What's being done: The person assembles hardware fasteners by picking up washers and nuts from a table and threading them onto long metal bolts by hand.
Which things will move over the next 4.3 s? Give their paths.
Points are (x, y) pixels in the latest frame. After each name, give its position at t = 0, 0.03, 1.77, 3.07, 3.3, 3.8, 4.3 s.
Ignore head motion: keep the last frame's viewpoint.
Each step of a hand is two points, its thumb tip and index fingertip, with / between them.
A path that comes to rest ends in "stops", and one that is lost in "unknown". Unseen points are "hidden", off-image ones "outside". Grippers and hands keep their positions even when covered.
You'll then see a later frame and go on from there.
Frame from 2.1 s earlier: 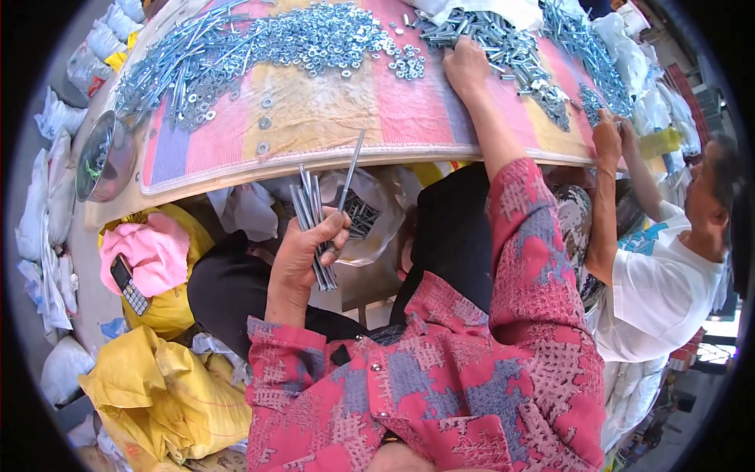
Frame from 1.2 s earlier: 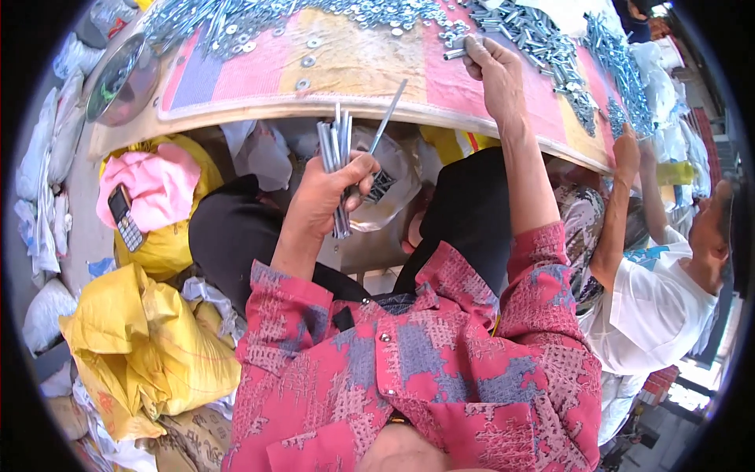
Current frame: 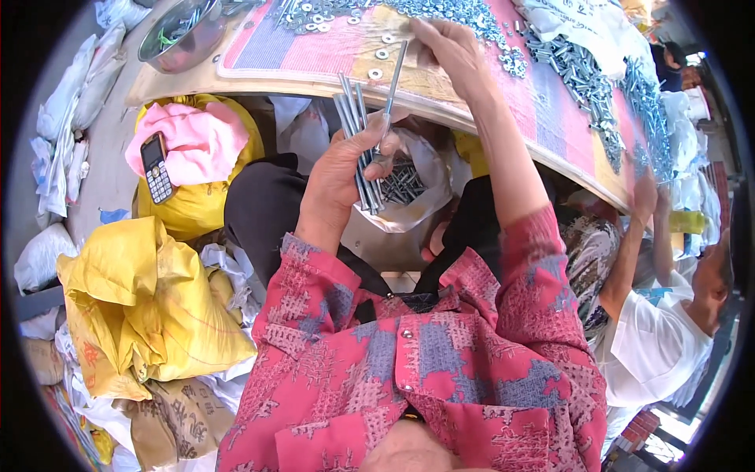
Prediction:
bundle of long metal bolts: (359, 146) (359, 145) (385, 159) (369, 147) (365, 144) (337, 119) (358, 145)
long metal bolt: (394, 83) (394, 83) (434, 106) (411, 92) (397, 83) (371, 77) (395, 85)
flat metal washer: (388, 38) (388, 38) hidden (401, 121) (393, 112) (370, 102) (387, 111)
short metal sleeve: (387, 116) (387, 116) hidden (400, 128) (391, 119) (370, 110) (386, 120)
small metal nut: hidden hidden (448, 67) (413, 85) (395, 99) (370, 93) (389, 108)
left hand: (380, 122)/(398, 118) (379, 122)/(397, 118) (416, 148)/(417, 153) (404, 138)/(401, 139) (398, 130)/(395, 129) (378, 129)/(377, 133) (387, 127)/(386, 126)
right hand: (404, 41)/(397, 45) (397, 39)/(395, 41) (453, 66)/(442, 80) (454, 60)/(452, 65) (446, 85)/(452, 81) (349, 174)/(340, 154) (417, 103)/(410, 98)

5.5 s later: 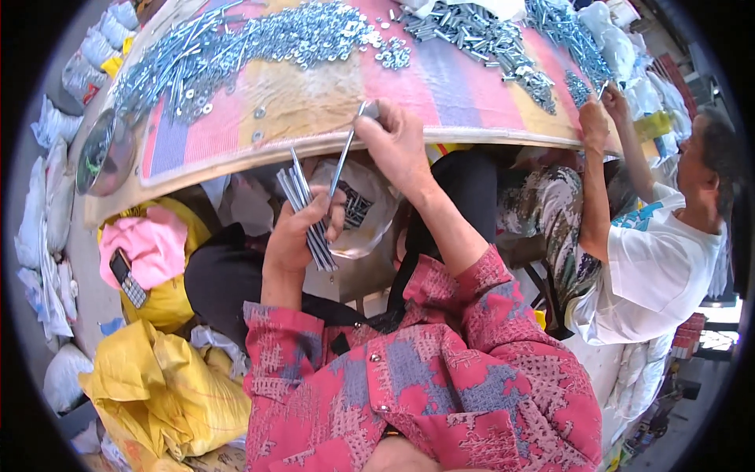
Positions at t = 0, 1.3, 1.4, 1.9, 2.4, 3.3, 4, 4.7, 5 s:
bundle of long metal bolts: (308, 215) (304, 214) (300, 216) (256, 208) (270, 206) (276, 204) (302, 206) stops
long metal bolt: hidden (340, 156) (330, 160) (251, 146) (271, 144) (283, 143) (326, 143) (327, 142) (334, 146)
flat metal washer: (260, 113) (260, 113) (260, 113) (264, 108) (272, 101) hidden hidden (323, 165) (327, 173)
short metal sleeve: hidden (352, 128) (336, 145) (262, 173) hidden hidden hidden (323, 174) (328, 179)
left hand: (325, 196)/(337, 195) (333, 196)/(338, 208) (328, 196)/(333, 205) (268, 176)/(280, 169) (286, 178)/(295, 173) (293, 177)/(304, 177) (329, 183)/(333, 186) (325, 187)/(324, 186) (328, 192)/(325, 191)
right hand: (358, 124)/(362, 127) (350, 112)/(350, 114) (330, 130)/(331, 133) (262, 104)/(267, 96) (270, 95)/(280, 92) (306, 57)/(314, 50) (332, 99)/(333, 106) (383, 64)/(391, 67) (340, 98)/(347, 105)

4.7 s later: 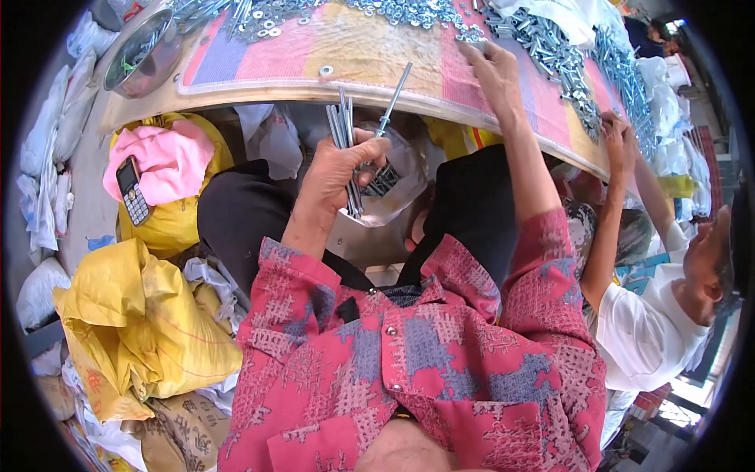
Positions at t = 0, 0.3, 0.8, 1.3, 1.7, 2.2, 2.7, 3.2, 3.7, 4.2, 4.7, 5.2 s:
bundle of long metal bolts: (346, 156) (348, 158) (335, 152) (323, 144) (305, 142) (314, 143) (323, 142) (350, 156) (356, 169) (355, 162) (349, 159) (338, 156)
long metal bolt: (394, 100) (402, 106) (379, 94) (352, 78) (324, 74) (340, 75) (396, 100) hidden hidden hidden hidden hidden
long metal bolt: hidden hidden hidden hidden hidden hidden hidden hidden (402, 122) (403, 114) (401, 106) (380, 108)
flat metal washer: (385, 120) (388, 129) (368, 128) (348, 109) (326, 104) (339, 105) hidden hidden hidden hidden hidden hidden
short metal sleeve: (381, 130) (386, 136) (367, 133) (348, 114) (327, 111) (340, 112) hidden hidden hidden hidden hidden hidden
short metal sleeve: hidden hidden hidden hidden hidden hidden hidden hidden hidden hidden (473, 47) (389, 92)
small metal nut: hidden (419, 71) (387, 53) (350, 92) (326, 96) (340, 100) hidden hidden hidden hidden hidden hidden
left hand: (380, 143)/(377, 142) (383, 148)/(378, 147) (375, 142)/(369, 141) (354, 124)/(351, 128) (334, 125)/(334, 115) (349, 123)/(347, 124) (361, 149)/(363, 146) (383, 153)/(388, 154) (379, 151)/(389, 163) (379, 146)/(383, 160) (381, 144)/(386, 154) (372, 142)/(373, 146)
right hand: (462, 47)/(467, 53) (419, 63)/(422, 72) (396, 53)/(394, 66) (377, 72)/(381, 78) (287, 201)/(265, 181) (320, 180)/(303, 162) (364, 126)/(362, 123) (377, 109)/(381, 120) (427, 78)/(429, 98) (499, 32)/(510, 42) (486, 43)/(477, 45) (388, 78)/(385, 79)

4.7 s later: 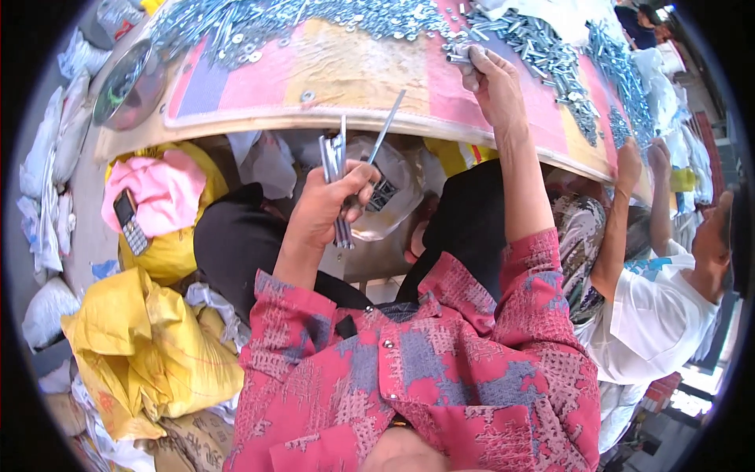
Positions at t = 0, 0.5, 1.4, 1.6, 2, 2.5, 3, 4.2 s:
bundle of long metal bolts: (336, 186) (324, 184) (291, 180) (294, 175) (283, 182) (270, 176) (257, 173) (307, 184)
long metal bolt: (386, 127) (363, 133) (303, 113) (319, 105) (307, 100) (270, 108) (250, 98) (330, 122)
flat metal washer: (307, 97) (307, 97) (324, 75) (327, 71) hidden hidden hidden hidden
short metal sleeve: (459, 57) (373, 114) hidden hidden hidden hidden hidden hidden
left hand: (367, 170)/(374, 178) (358, 170)/(359, 172) (303, 146)/(311, 140) (317, 145)/(326, 140) (303, 156)/(318, 146) (277, 140)/(287, 131) (262, 139)/(270, 131) (331, 153)/(342, 147)
right hand: (473, 51)/(462, 55) (370, 99)/(368, 99) (311, 98)/(318, 93) (326, 70)/(333, 79) (314, 124)/(322, 114) (316, 119)/(319, 108) (297, 50)/(310, 50) (338, 98)/(330, 86)

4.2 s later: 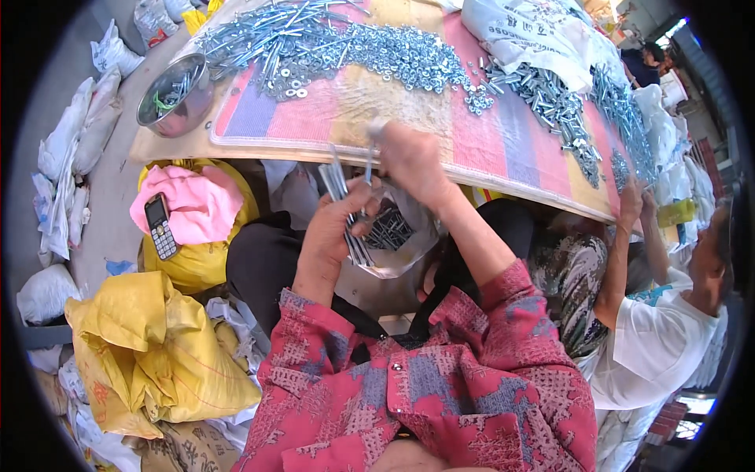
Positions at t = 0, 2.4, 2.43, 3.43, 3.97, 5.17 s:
bundle of long metal bolts: (344, 215) (341, 212) (340, 212) (371, 206) (376, 211) (315, 170)
long metal bolt: (369, 162) (367, 149) (365, 148) (406, 146) (422, 159) (346, 129)
flat metal washer: hidden hidden hidden hidden (408, 190) (360, 163)
short metal sleeve: hidden hidden hidden (398, 178) (407, 193) (349, 161)
small metal nut: hidden hidden hidden hidden (438, 123) (348, 149)
left hand: (369, 189)/(377, 185) (363, 190)/(363, 191) (364, 190)/(363, 191) (389, 194)/(393, 192) (408, 200)/(405, 200) (354, 172)/(353, 173)
right hand: (378, 141)/(372, 130) (371, 185)/(365, 175) (376, 189)/(370, 175) (476, 108)/(481, 112) (442, 116)/(440, 132) (328, 220)/(319, 194)

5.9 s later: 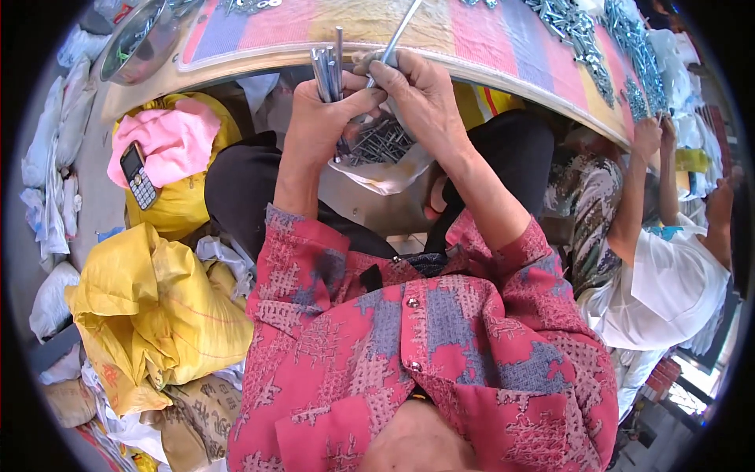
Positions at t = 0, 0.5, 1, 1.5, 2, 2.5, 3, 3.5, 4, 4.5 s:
bundle of long metal bolts: (332, 100) (377, 114) (380, 119) (369, 118) (361, 113) (355, 118) (364, 110) (334, 113) (276, 101) (313, 114)
long metal bolt: hidden hidden (423, 69) (421, 60) (409, 50) (404, 53) (419, 51) (366, 43) (257, 29) (314, 39)
short metal sleeve: hidden hidden hidden hidden (455, 11) (447, 26) (407, 75) hidden hidden hidden
left hand: (375, 86)/(376, 91) (408, 109)/(408, 113) (395, 98)/(406, 113) (397, 98)/(405, 109) (391, 89)/(399, 101) (388, 91)/(393, 103) (389, 95)/(396, 102) (340, 70)/(357, 77) (270, 61)/(283, 56) (319, 75)/(328, 69)
right hand: (373, 68)/(372, 74) (403, 81)/(406, 87) (455, 27)/(456, 36) outside (475, 12)/(461, 11) (449, 22)/(453, 17) (462, 8)/(451, 11) (357, 74)/(351, 70) (263, 3)/outside (350, 21)/(355, 8)

